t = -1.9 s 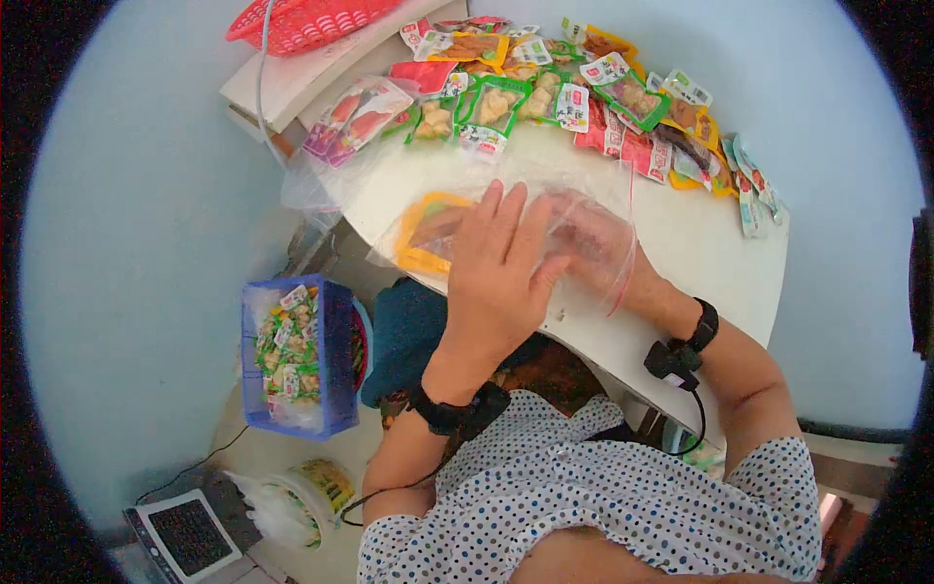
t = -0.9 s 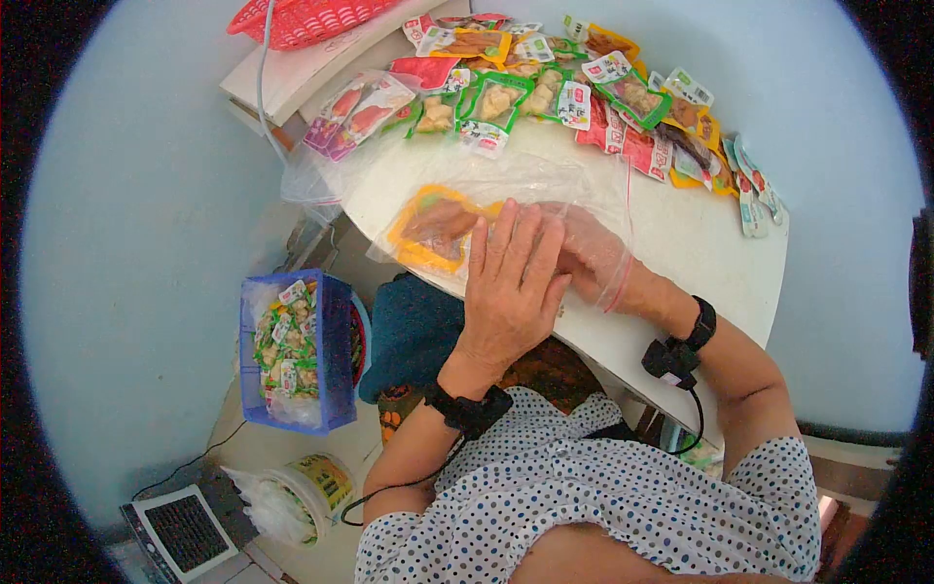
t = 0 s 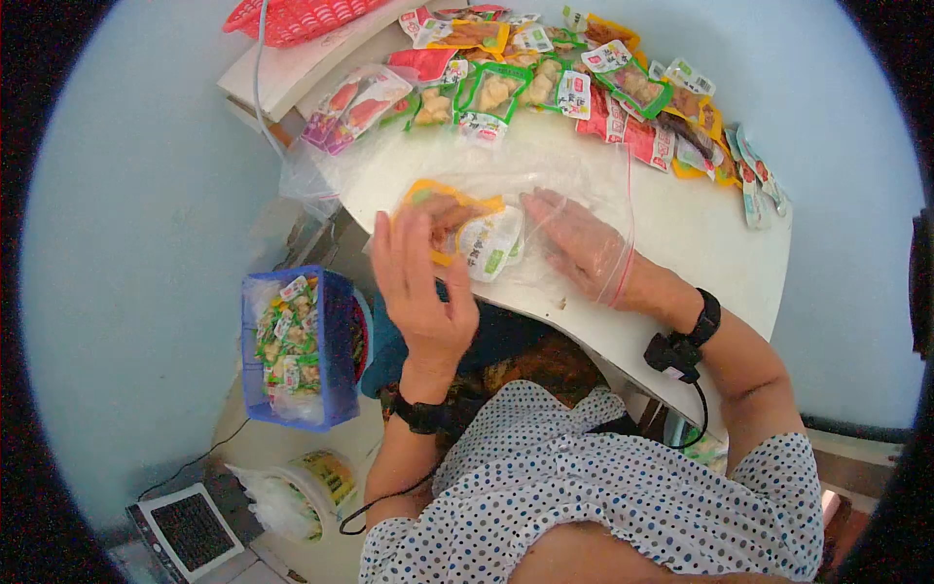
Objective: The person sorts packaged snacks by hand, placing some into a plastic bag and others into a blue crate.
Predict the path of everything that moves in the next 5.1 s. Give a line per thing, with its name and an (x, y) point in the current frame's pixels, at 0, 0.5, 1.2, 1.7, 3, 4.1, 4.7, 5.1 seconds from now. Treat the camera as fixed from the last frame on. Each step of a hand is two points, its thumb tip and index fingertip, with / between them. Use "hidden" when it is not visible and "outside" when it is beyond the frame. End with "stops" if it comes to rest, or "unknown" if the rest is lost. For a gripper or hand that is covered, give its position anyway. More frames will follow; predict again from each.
clear zip-top plastic bag: (508, 219) (506, 220) (507, 221) (507, 219) (511, 206) (546, 180) (538, 176) (536, 176)
yellow-edged snack packet: (692, 99) (692, 99) (692, 99) (692, 99) (692, 99) (692, 99) (695, 93) (715, 127)
left hand: (454, 257)/(423, 215) (378, 248)/(342, 231) (381, 240)/(374, 228) (382, 240)/(374, 227) (394, 213)/(377, 198) (605, 233)/(616, 216) (603, 236)/(613, 220) (603, 236)/(609, 220)
right hand: (554, 255)/(530, 199) (554, 252)/(529, 203) (559, 257)/(529, 229) (560, 256)/(532, 241) (579, 244)/(575, 186) (678, 172)/(671, 163) (694, 142)/(695, 118) (704, 150)/(704, 140)

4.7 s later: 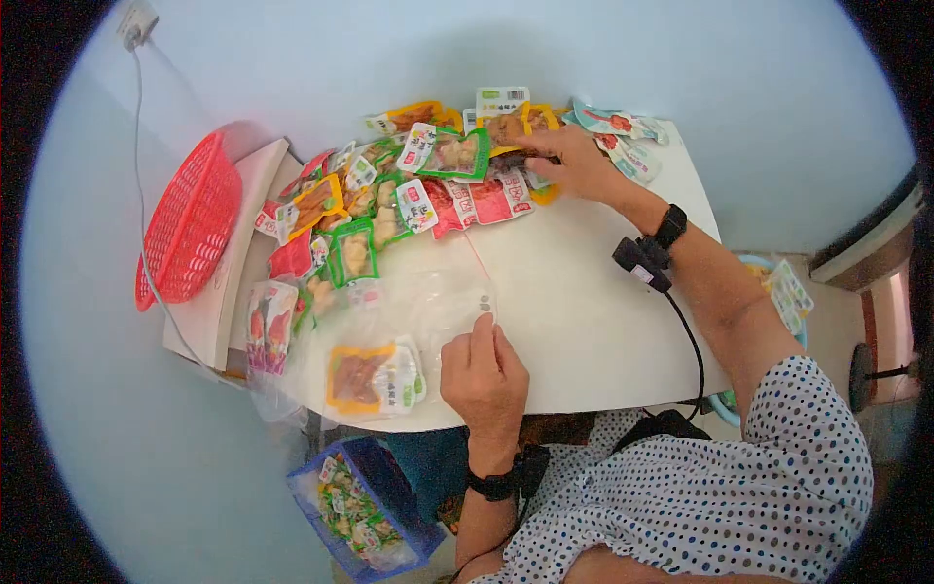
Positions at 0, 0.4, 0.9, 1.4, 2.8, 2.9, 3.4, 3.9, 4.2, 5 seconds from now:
clear zip-top plastic bag: (409, 328) (408, 329) (410, 332) (408, 336) (389, 350) (389, 349) (384, 352) (382, 351) (384, 347) (389, 344)
yellow-edged snack packet: (504, 120) (537, 140) (520, 230) (518, 235) (443, 311) (431, 315) (406, 327) (383, 335) (372, 323) (367, 320)
left hand: (491, 332)/(488, 317) (490, 332)/(485, 319) (488, 331)/(483, 319) (487, 333)/(481, 322) (479, 343)/(465, 327) (479, 343)/(464, 327) (482, 339)/(470, 323) (486, 337)/(473, 324) stops
right hand: (531, 167)/(517, 143) (539, 173)/(534, 163) (553, 216)/(549, 180) (540, 211)/(548, 190) (485, 298)/(462, 296) (473, 306)/(448, 302) (454, 314)/(443, 316) (431, 320)/(429, 319) (410, 314)/(401, 305) (411, 311)/(415, 296)

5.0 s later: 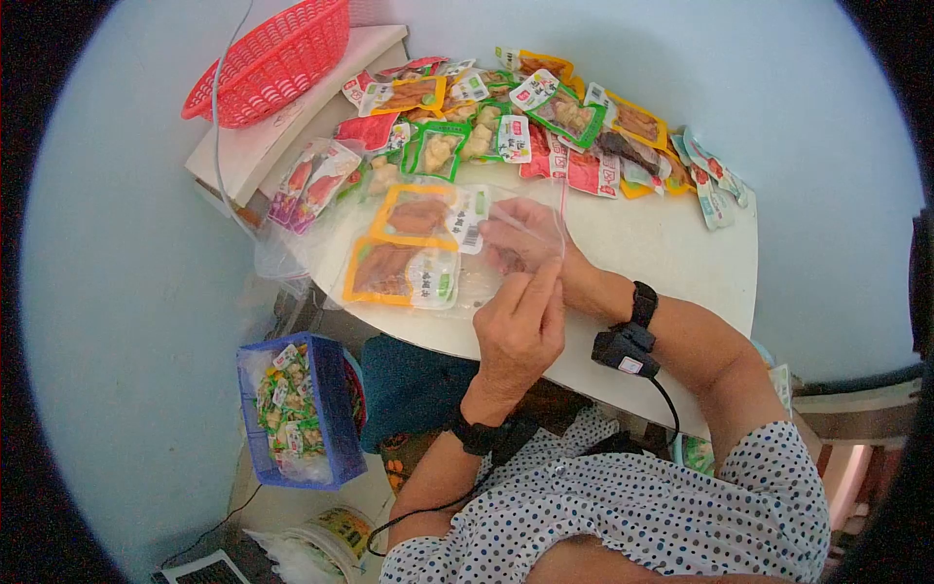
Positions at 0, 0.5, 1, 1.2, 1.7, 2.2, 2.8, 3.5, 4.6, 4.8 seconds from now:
clear zip-top plastic bag: (452, 244) (452, 244) (470, 236) (470, 228) (478, 227) (479, 228) (479, 230) (470, 240) stops
yellow-edged snack packet: (629, 117) (629, 117) (629, 117) (629, 117) (629, 117) (627, 109) (657, 155) (622, 225) (607, 221) (605, 191)
right hand: (483, 226)/(485, 217) (486, 235)/(476, 217) (511, 252)/(485, 227) (546, 261)/(526, 262) (665, 125)/(674, 111) (656, 131)/(655, 118) (667, 101)/(660, 92) (596, 236)/(621, 218) (610, 217)/(611, 193) (600, 193)/(603, 170)

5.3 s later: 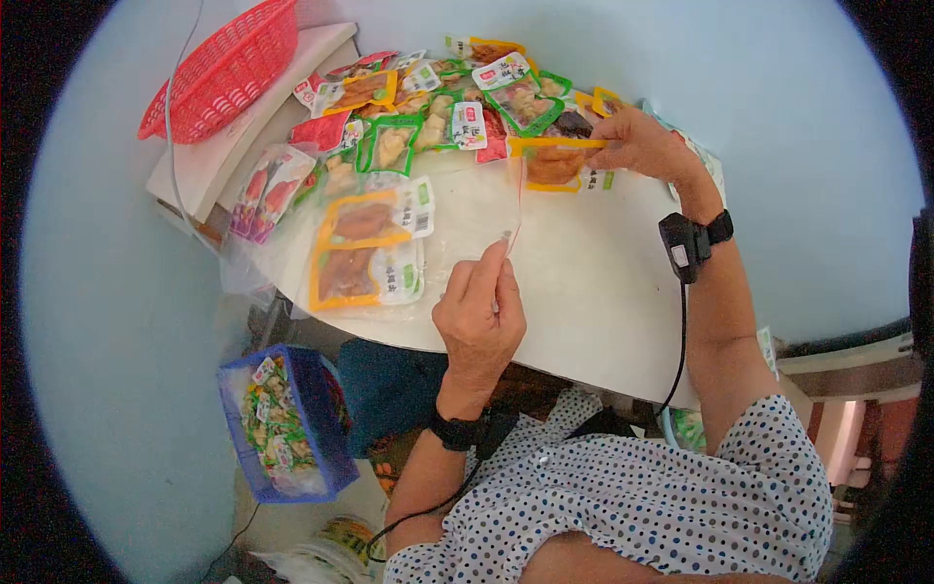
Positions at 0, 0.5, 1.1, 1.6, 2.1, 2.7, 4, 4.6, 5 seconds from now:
clear zip-top plastic bag: (417, 238) (417, 237) (417, 238) (408, 237) (402, 238) (395, 243) (400, 249) (432, 246) (451, 239)
yellow-edged snack packet: (562, 164) (588, 201) (536, 218) (494, 226) (443, 228) (416, 227) (387, 219) (394, 215) (394, 215)
left hand: (501, 265)/(502, 244) (499, 268)/(498, 242) (496, 267)/(497, 243) (500, 272)/(500, 246) (505, 273)/(505, 249) (506, 277)/(509, 249) (511, 279)/(514, 255) (517, 286)/(528, 257) (530, 318)/(533, 299)
right hand: (593, 168)/(594, 157) (612, 186)/(609, 179) (566, 189)/(549, 189) (537, 196)/(501, 195) (501, 212)/(466, 205) (477, 214)/(473, 195) (469, 252)/(444, 199) (513, 188)/(530, 196) (520, 178)/(501, 160)

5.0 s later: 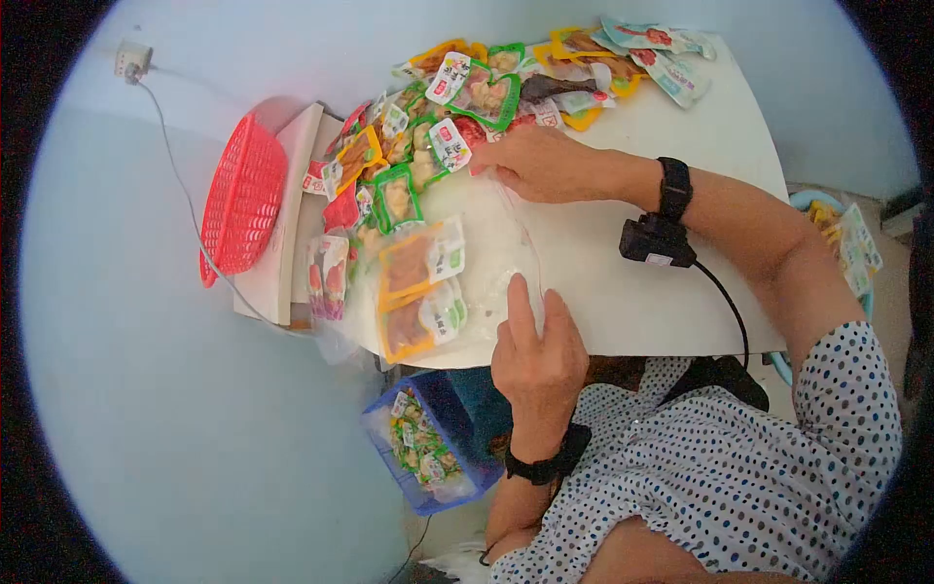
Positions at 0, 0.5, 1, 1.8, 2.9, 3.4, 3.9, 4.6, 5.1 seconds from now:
clear zip-top plastic bag: (458, 270) (456, 272) (418, 297) (336, 276) (383, 231) (386, 235) (376, 240) (360, 218) (345, 223)
yellow-edged snack packet: (422, 320) (422, 320) (423, 323) (476, 334) (476, 336) (475, 336) (478, 337) (474, 296) (456, 298)
yellow-edged snack packet: (420, 258) (420, 258) (421, 264) (513, 257) (516, 256) (512, 255) (507, 251) (516, 218) (509, 231)
left hand: (557, 312)/(551, 294) (566, 330)/(554, 338) (478, 375)/(472, 376) (247, 373)/(239, 362) (305, 201)/(274, 185) (307, 203)/(294, 205) (309, 198)/(284, 202) (269, 298)/(259, 300) (268, 295)/(229, 276)
right hand: (502, 178)/(477, 170) (500, 172)/(482, 181) (482, 192)/(481, 185) (312, 83)/(322, 101) (322, 93)/(351, 111) (331, 153)/(335, 147) (328, 146)/(339, 156) (340, 81)/(342, 92) (330, 103)/(337, 114)

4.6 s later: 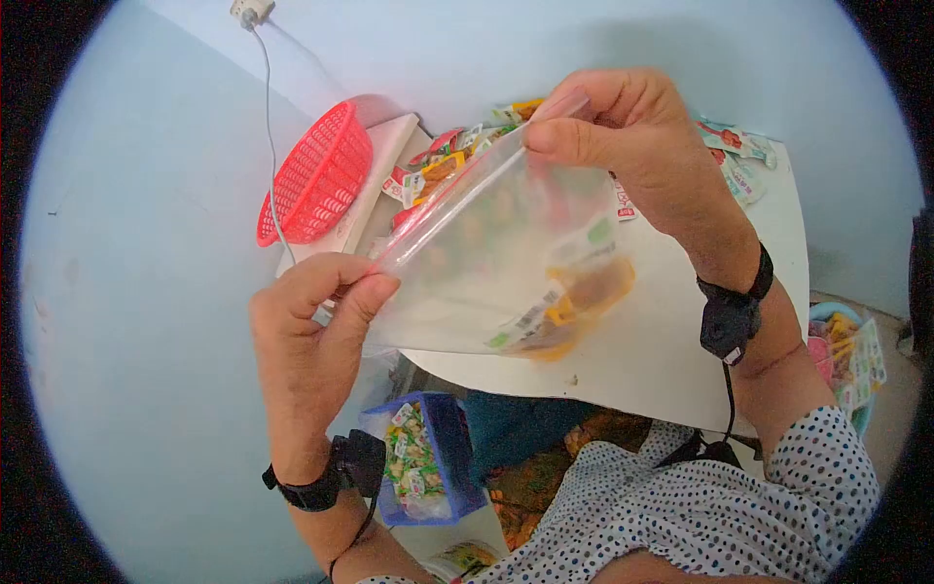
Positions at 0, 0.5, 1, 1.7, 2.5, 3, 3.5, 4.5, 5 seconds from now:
clear zip-top plastic bag: (504, 245) (494, 246) (521, 259) (535, 293) (537, 328) (575, 330) (562, 331) (854, 360) (821, 332)
yellow-edged snack packet: (534, 333) (518, 331) (535, 334) (533, 367) (527, 398) (535, 375) (528, 355) (842, 337) (816, 301)
yellow-edged snack packet: (590, 277) (581, 287) (587, 296) (586, 333) (598, 367) (607, 331) (597, 308) (865, 366) (826, 342)
left hand: (385, 281)/(372, 279) (394, 279)/(359, 250) (445, 253)/(420, 253) (474, 276)/(455, 289) (503, 278)/(501, 285) (558, 314)/(565, 304) (551, 315)/(560, 306) (537, 320)/(544, 318) (538, 323)/(545, 318)
right hand: (532, 138)/(522, 143) (518, 151)/(511, 158) (529, 159)/(529, 165) (597, 251)/(563, 212) (614, 392)/(590, 363) (640, 360)/(621, 258) (617, 321)/(610, 294) (878, 358)/(870, 347) (838, 355)/(834, 356)

